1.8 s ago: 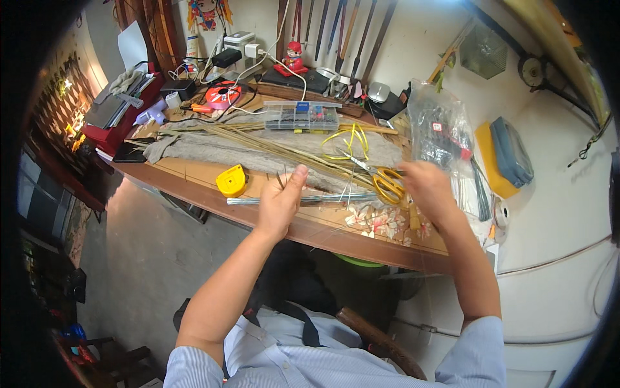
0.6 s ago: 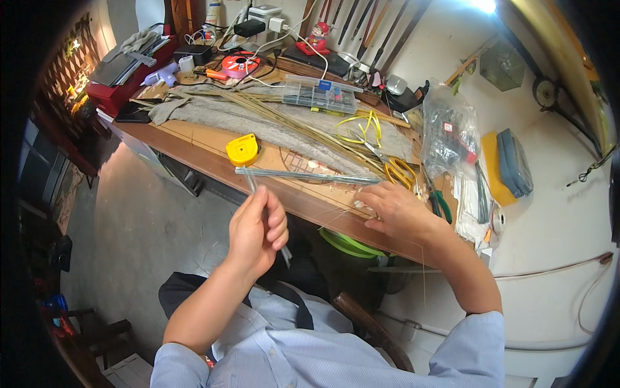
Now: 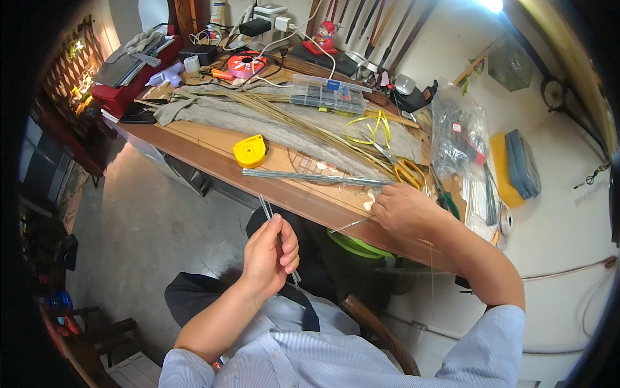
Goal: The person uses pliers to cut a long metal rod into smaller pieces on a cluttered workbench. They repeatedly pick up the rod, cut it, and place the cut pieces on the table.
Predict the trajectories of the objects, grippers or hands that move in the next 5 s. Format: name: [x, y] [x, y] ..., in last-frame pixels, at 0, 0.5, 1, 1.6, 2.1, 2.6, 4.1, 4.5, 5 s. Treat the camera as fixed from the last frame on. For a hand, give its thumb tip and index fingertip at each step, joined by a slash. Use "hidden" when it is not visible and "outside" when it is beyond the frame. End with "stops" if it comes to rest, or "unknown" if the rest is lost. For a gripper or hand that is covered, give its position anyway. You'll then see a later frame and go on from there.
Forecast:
bunch of short metal rods: [280, 241] [301, 230] [377, 161] [381, 167] [383, 166] [374, 212] [369, 214] stops
left hand: [273, 214]/[284, 234] [300, 199]/[318, 209] [374, 156]/[385, 154] [380, 172]/[372, 176] [381, 179]/[378, 175] [357, 212]/[353, 209] [302, 180]/[299, 171] [292, 181]/[289, 175] [296, 175]/[295, 168]
right hand: [382, 217]/[384, 212] [390, 186]/[393, 185] [372, 174]/[374, 173] [417, 157]/[408, 140] [379, 170]/[379, 151] [380, 217]/[381, 213] [374, 195]/[375, 183] [356, 189]/[357, 181] [368, 180]/[369, 174]

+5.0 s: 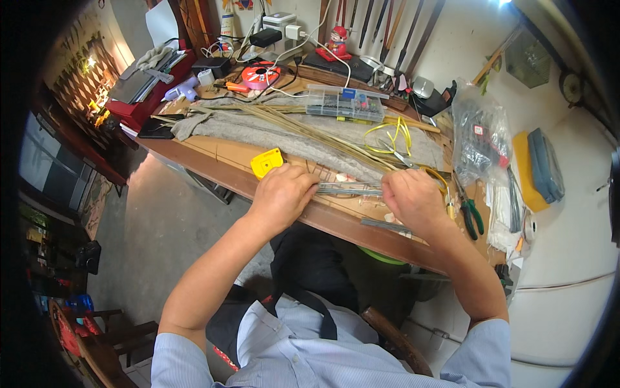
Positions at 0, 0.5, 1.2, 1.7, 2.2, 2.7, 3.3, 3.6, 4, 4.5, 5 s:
thin bunch of long metal rods: [349, 186] [355, 172] [338, 111] [363, 144] [362, 137] [322, 157] [326, 168] [334, 166] [342, 166] [363, 156] [357, 160]
left hand: [314, 188]/[314, 180] [313, 183]/[316, 178] [326, 163]/[339, 161] [337, 193]/[343, 189] [343, 202]/[343, 197] [333, 225]/[340, 222] [335, 232]/[341, 231] [345, 228]/[350, 228] [344, 222]/[350, 225] [338, 226]/[341, 231] [334, 207]/[333, 201]
right hand: [388, 190]/[388, 184] [388, 176]/[393, 168] [413, 139]/[424, 113] [342, 170]/[340, 167] [346, 181]/[344, 174] [404, 227]/[408, 223] [413, 220]/[416, 219] [399, 211]/[402, 211] [348, 213]/[349, 217] [343, 205]/[344, 208] [338, 188]/[344, 185]

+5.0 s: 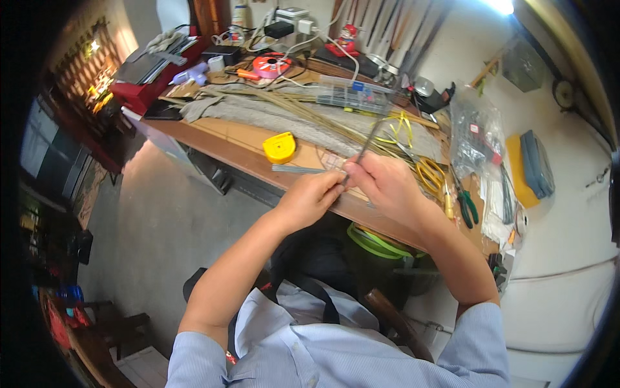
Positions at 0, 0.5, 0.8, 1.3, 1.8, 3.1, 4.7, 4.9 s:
thin bunch of long metal rods: [366, 145] [383, 130] [390, 127] [414, 140] [344, 196] [263, 238] [286, 257] [290, 250]
green-handled pliers: [465, 200] [465, 200] [465, 200] [465, 200] [465, 199] [295, 271] stops
left hand: [341, 189]/[340, 184] [347, 187]/[349, 181] [348, 185]/[348, 180] [358, 185]/[365, 186] [308, 232]/[316, 235] [248, 268]/[261, 260] [268, 284]/[282, 276] [266, 286]/[279, 279]
right hand: [350, 169]/[353, 167] [349, 173]/[354, 172] [356, 164]/[361, 167] [379, 175]/[381, 176] [467, 216]/[474, 214] [322, 296]/[292, 283] [315, 297]/[300, 292] [313, 298]/[300, 295]

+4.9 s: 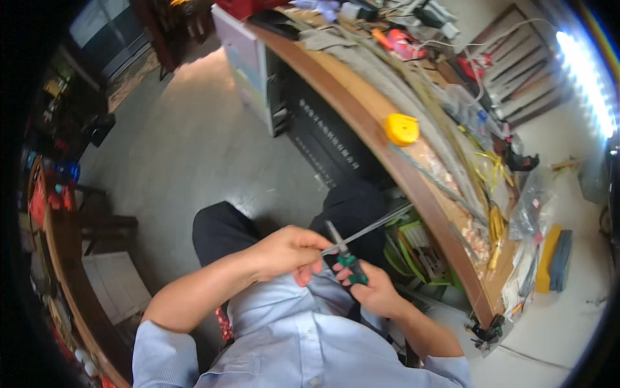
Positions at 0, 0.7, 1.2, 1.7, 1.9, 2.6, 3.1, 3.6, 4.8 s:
thin bunch of long metal rods: [360, 233] [354, 235] [346, 240] [344, 236] [343, 238] [341, 238] [344, 238] [347, 239] [336, 236]
green-handled pliers: [348, 260] [339, 257] [333, 261] [329, 258] [328, 259] [330, 261] [335, 260] [340, 262] [343, 271]
right hand: [348, 287]/[338, 280] [329, 265]/[332, 265] [324, 267]/[330, 265] [322, 264]/[329, 264] [322, 264]/[329, 266] [328, 277]/[336, 258] [338, 284]/[331, 266] [343, 281]/[346, 256] [339, 283]/[344, 272]

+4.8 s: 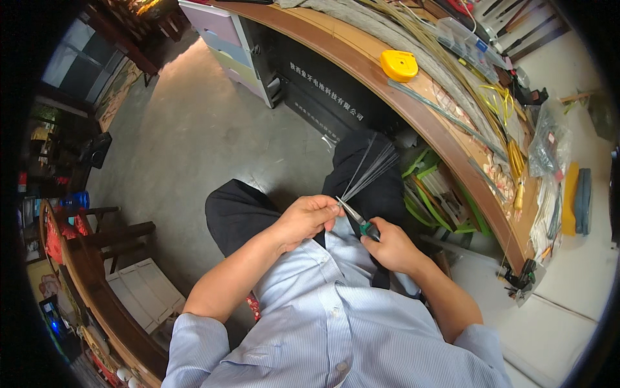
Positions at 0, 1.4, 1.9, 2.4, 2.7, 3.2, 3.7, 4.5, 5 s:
thin bunch of long metal rods: [352, 190] [463, 125] [493, 132] [478, 125] [490, 131] [489, 128] [490, 133] [480, 134] [487, 125]
green-handled pliers: [365, 226] [518, 175] [556, 204] [532, 165] [539, 175] [539, 169] [536, 178] [548, 200] [579, 210]
left hand: [337, 207]/[343, 215] [459, 133]/[461, 141] [490, 139]/[486, 151] [475, 130]/[477, 135] [483, 134]/[480, 142] [484, 134]/[476, 140] [483, 139]/[473, 141] [476, 140]/[465, 143] [487, 130]/[474, 126]
right hand: [364, 240]/[367, 228] [480, 183]/[486, 174] [493, 202]/[486, 198] [494, 172]/[500, 165] [495, 179]/[496, 172] [497, 176]/[496, 168] [498, 184]/[496, 177] [526, 204]/[522, 204] [522, 164]/[531, 147]

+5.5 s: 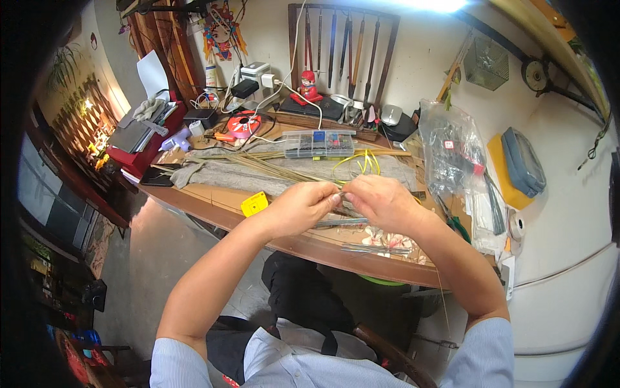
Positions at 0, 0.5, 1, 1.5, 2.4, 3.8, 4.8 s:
thin bunch of long metal rods: [343, 193] [366, 179] [420, 173] [406, 189] [362, 201] [359, 222] [352, 221]
left hand: [339, 199]/[335, 203] [335, 204]/[333, 216] [396, 252]/[396, 247] [396, 193]/[398, 184] [359, 199]/[361, 212] [356, 224]/[355, 229] [348, 220]/[350, 229]
right hand: [351, 200]/[350, 193] [416, 161]/[413, 152] [453, 172]/[451, 167] [420, 193]/[420, 187] [373, 209]/[370, 200] [371, 224]/[369, 219] [370, 223]/[361, 205]

